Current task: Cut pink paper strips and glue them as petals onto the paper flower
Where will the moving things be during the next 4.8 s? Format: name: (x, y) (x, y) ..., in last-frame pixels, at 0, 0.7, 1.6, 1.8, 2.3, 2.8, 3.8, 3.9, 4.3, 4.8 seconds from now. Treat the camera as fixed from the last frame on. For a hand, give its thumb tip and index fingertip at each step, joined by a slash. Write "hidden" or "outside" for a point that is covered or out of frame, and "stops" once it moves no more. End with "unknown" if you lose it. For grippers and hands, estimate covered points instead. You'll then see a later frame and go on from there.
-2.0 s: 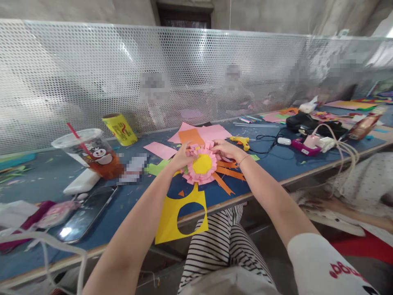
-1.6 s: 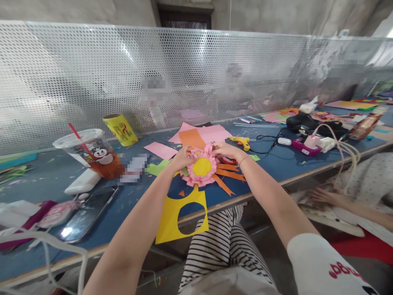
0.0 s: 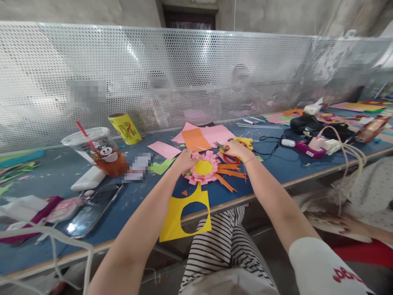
pink paper flower with yellow center and orange ribbons: (203, 167) (203, 168) (203, 168) (203, 167) (206, 163) (207, 158) (209, 161) (207, 164) (203, 162) (192, 165)
left hand: (198, 159)/(196, 151) (198, 159)/(195, 152) (199, 159)/(194, 151) (196, 159)/(194, 147) (198, 150)/(195, 138) (198, 148)/(193, 140) (200, 150)/(199, 144) (203, 155)/(200, 147) (199, 154)/(198, 146) (189, 159)/(192, 153)
right hand: (225, 153)/(225, 152) (226, 153)/(225, 152) (222, 152)/(218, 150) (213, 152)/(211, 147) (210, 151)/(210, 141) (213, 148)/(213, 135) unknown

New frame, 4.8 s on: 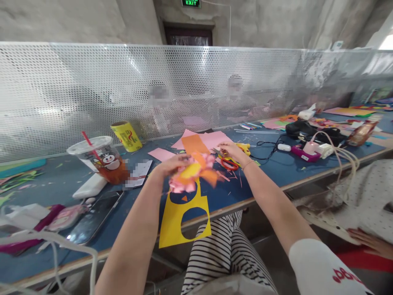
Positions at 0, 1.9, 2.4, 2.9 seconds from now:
right hand: (219, 148)/(219, 147) (219, 158)/(217, 158) (217, 158)/(215, 159) (213, 151)/(211, 148)

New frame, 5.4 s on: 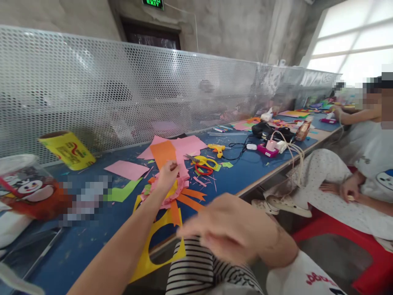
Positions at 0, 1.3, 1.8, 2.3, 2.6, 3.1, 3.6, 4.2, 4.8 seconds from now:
yellow hot glue gun: (217, 149) (217, 149) (215, 141) (209, 140) (204, 145) (200, 146) (199, 146) (223, 148) (223, 148)
right hand: (206, 236)/(193, 232) (218, 154)/(218, 153) (211, 148)/(217, 146) (207, 148)/(211, 145) (204, 152)/(206, 146) (203, 153)/(205, 147) (202, 153)/(205, 147) (202, 157)/(199, 154) (185, 166)/(186, 167)

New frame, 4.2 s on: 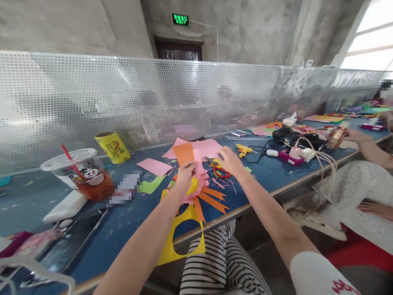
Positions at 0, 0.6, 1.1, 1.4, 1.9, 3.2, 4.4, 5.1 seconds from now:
small pink paper strip: (197, 157) (201, 159) (204, 161) stops
left hand: (198, 161)/(196, 163) (200, 165)/(200, 163) (205, 165)/(205, 163) stops
right hand: (220, 156)/(217, 153) (205, 163)/(205, 164) (207, 160)/(208, 159) (208, 158)/(209, 159) stops

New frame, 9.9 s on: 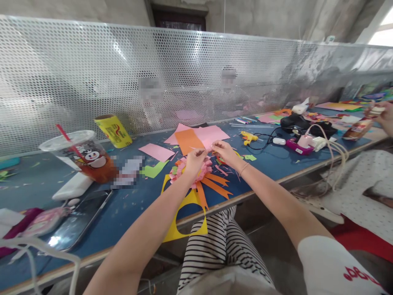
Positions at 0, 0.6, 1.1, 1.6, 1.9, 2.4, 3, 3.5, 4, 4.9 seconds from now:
yellow hot glue gun: (248, 137) (248, 137) (243, 139) (232, 127) (224, 130) (222, 135) (227, 132) (251, 137) stops
small pink paper strip: (208, 147) (206, 150) (208, 148) (206, 148) (205, 148) (205, 148) (201, 145) (207, 143) (208, 131) (212, 138)
left hand: (210, 150)/(209, 152) (206, 152)/(203, 155) (209, 152)/(206, 154) (207, 152)/(206, 157) (206, 150)/(206, 156) (205, 152)/(204, 157) (201, 149)/(203, 152) (212, 157)/(208, 145) (192, 157)/(183, 150) (191, 162)/(190, 157)
right hand: (211, 146)/(212, 148) (246, 142)/(251, 140) (241, 143)/(249, 143) (230, 136)/(235, 134) (224, 139)/(230, 135) (224, 142)/(229, 135) (229, 140)/(235, 135) (210, 146)/(210, 142) (209, 134)/(212, 135) (214, 139)/(215, 138)

